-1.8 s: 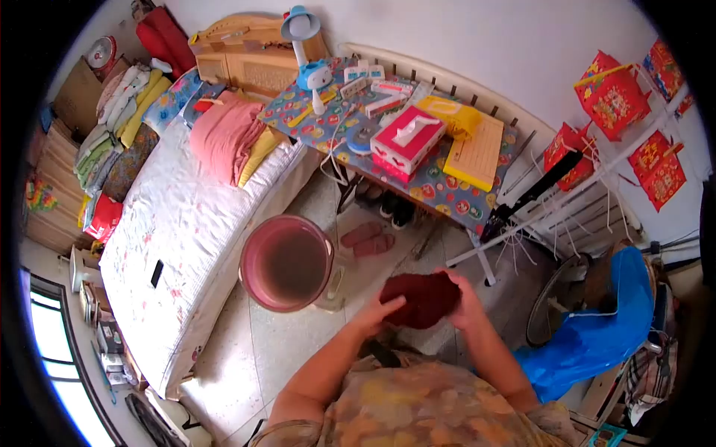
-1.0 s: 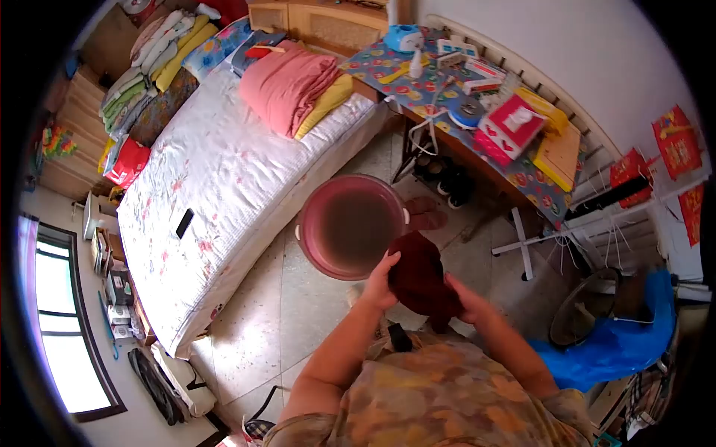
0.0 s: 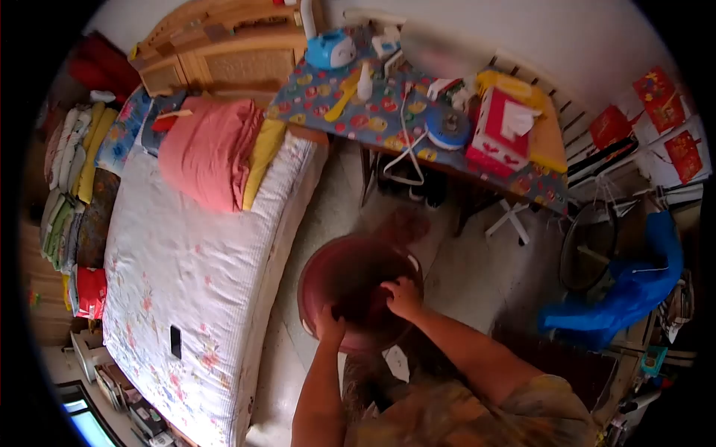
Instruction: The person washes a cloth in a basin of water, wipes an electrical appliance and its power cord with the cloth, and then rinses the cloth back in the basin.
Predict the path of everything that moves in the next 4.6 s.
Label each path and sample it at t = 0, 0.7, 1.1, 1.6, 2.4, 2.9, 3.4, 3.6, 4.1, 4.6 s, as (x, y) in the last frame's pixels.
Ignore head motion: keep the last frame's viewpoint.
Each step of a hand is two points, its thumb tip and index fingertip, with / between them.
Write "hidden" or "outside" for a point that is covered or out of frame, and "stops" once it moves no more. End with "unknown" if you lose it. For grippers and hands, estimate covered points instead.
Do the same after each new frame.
left hand: (342, 318)/(335, 302) (348, 290)/(341, 290) (344, 278)/(362, 287) (359, 283)/(372, 286) (342, 299)/(337, 286) (350, 291)/(362, 291) (363, 290)/(376, 292) (363, 286)/(375, 288) (343, 286)/(340, 278) (363, 303)/(364, 299)
right hand: (388, 299)/(382, 285) (378, 299)/(380, 283) (341, 327)/(342, 314) (345, 304)/(354, 298) (382, 306)/(380, 292) (344, 328)/(346, 319) (342, 309)/(348, 301) (353, 295)/(358, 293) (374, 299)/(383, 298) (369, 324)/(383, 291)

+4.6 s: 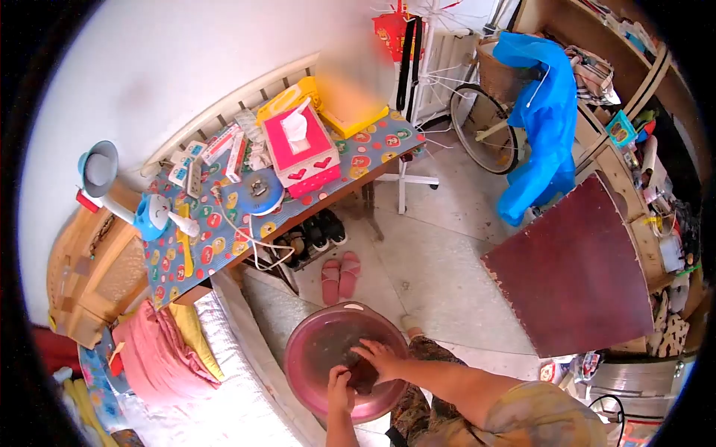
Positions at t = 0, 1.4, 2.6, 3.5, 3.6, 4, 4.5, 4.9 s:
dark red cloth: (361, 374) (344, 388) (337, 386) (347, 386) (348, 390) (347, 387) (353, 378) (352, 389)
left hand: (347, 375)/(345, 371) (324, 389)/(338, 375) (315, 381)/(324, 370) (331, 389)/(350, 381) (333, 389)/(356, 385) (357, 388)/(353, 385) (368, 383)/(348, 380) (351, 392)/(352, 389)
right hand: (373, 381)/(354, 350) (333, 371)/(328, 370) (347, 369)/(340, 373) (346, 353)/(331, 356) (341, 355)/(329, 355) (329, 373)/(332, 365) (335, 369)/(343, 358) (336, 369)/(336, 362)

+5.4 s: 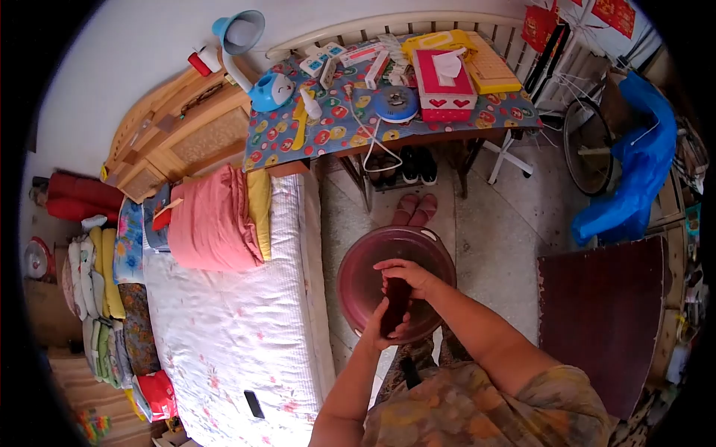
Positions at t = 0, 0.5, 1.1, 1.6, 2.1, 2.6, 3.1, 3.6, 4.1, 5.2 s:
dark red cloth: (395, 305) (398, 296) (400, 295) (401, 294) (393, 293) (395, 291) (407, 289) (401, 284) (398, 298) (368, 308)
left hand: (387, 298)/(407, 304) (413, 300)/(406, 300) (415, 303)/(400, 297) (417, 300)/(404, 297) (398, 296)/(397, 304) (405, 291)/(404, 300) (420, 292)/(407, 293) (410, 301)/(386, 294) (380, 300)/(389, 299) (328, 299)/(350, 283)
right hand: (385, 272)/(376, 267) (387, 274)/(389, 273) (390, 276)/(391, 274) (391, 283)/(394, 280) (381, 270)/(378, 268) (376, 264)/(370, 267) (390, 261)/(393, 264) (392, 277)/(398, 272) (409, 271)/(399, 271) (410, 291)/(395, 269)

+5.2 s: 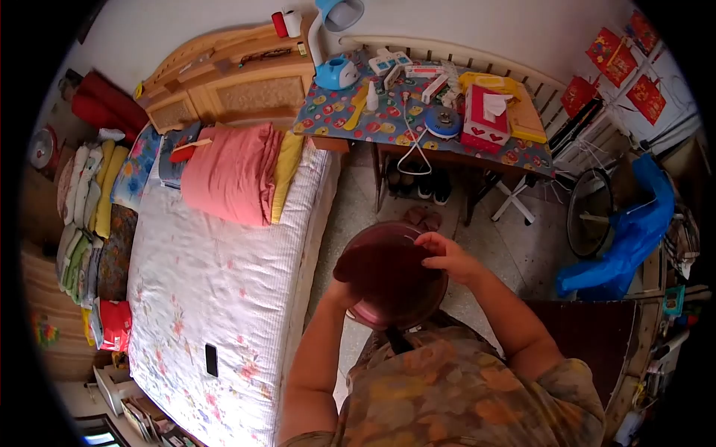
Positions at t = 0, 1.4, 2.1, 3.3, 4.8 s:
dark red cloth: (384, 272) (388, 250) (371, 249) (354, 250) (424, 287)
left hand: (352, 254)/(372, 248) (400, 256)/(401, 229) (333, 245)/(356, 228) (314, 246)/(338, 230) (440, 302)/(444, 278)
right hand: (424, 265)/(416, 244) (443, 244)/(443, 228) (445, 247)/(442, 249) (415, 273)/(408, 271) (426, 260)/(408, 252)

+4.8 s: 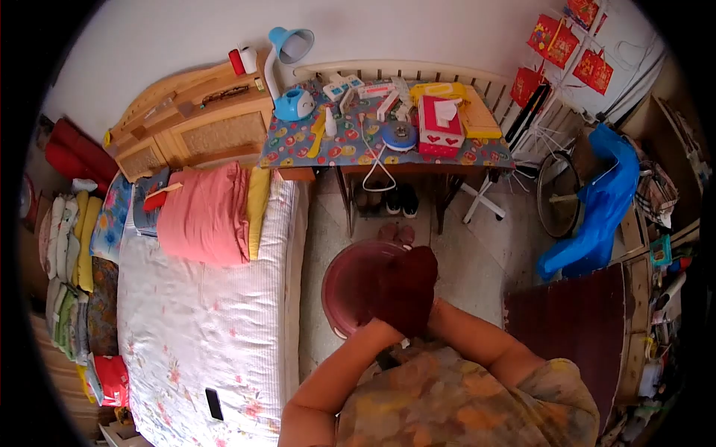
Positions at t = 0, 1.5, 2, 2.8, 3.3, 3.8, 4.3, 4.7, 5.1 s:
dark red cloth: (406, 291) (399, 259) (499, 212) (548, 194) (528, 171) (542, 175) (543, 175) (540, 165) (526, 152)
pink tissue box: (441, 124) (441, 124) (441, 124) (441, 124) (442, 124) (445, 126) (498, 113) (493, 107) (490, 107)
left hand: (424, 301)/(424, 279) (365, 274)/(382, 270) (430, 211)/(427, 210) (442, 130)/(417, 135) (444, 127)/(422, 132) (444, 135)/(427, 137) (497, 111)/(482, 109) (493, 107)/(477, 107) (421, 134)/(400, 118)
right hand: (404, 265)/(385, 260) (410, 251)/(393, 253) (502, 200)/(488, 201) (553, 184)/(541, 180) (537, 158)/(522, 155) (547, 162)/(534, 157) (550, 164)/(536, 160) (548, 150)/(531, 148) (536, 140)/(519, 135)

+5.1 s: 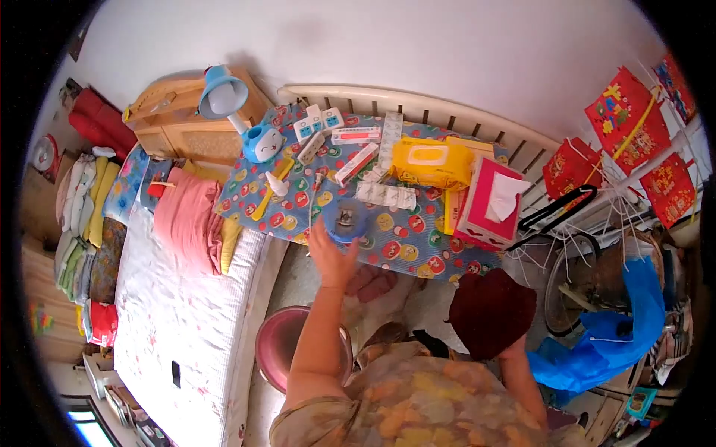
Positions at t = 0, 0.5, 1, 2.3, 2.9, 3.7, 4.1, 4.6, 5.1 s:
dark red cloth: (491, 312) (468, 289) (477, 277) (388, 227) (392, 227) (393, 222) (408, 226) (401, 233) (399, 233)
round blue appliance with power cord: (345, 220) (349, 217) (318, 238) (379, 238) (378, 238) (378, 239) (378, 237) (378, 237) hidden
left hand: (357, 240)/(329, 216) (368, 230)/(329, 199) (340, 251)/(289, 218) (387, 260)/(359, 217) stops
right hand: (518, 298)/(498, 281) (489, 265)/(463, 251) (468, 275)/(459, 253) (390, 236)/(400, 221) (392, 223)/(396, 216) (393, 226)/(381, 218) (406, 223)/(400, 219) (402, 230)/(389, 228) (401, 232)/(389, 230)

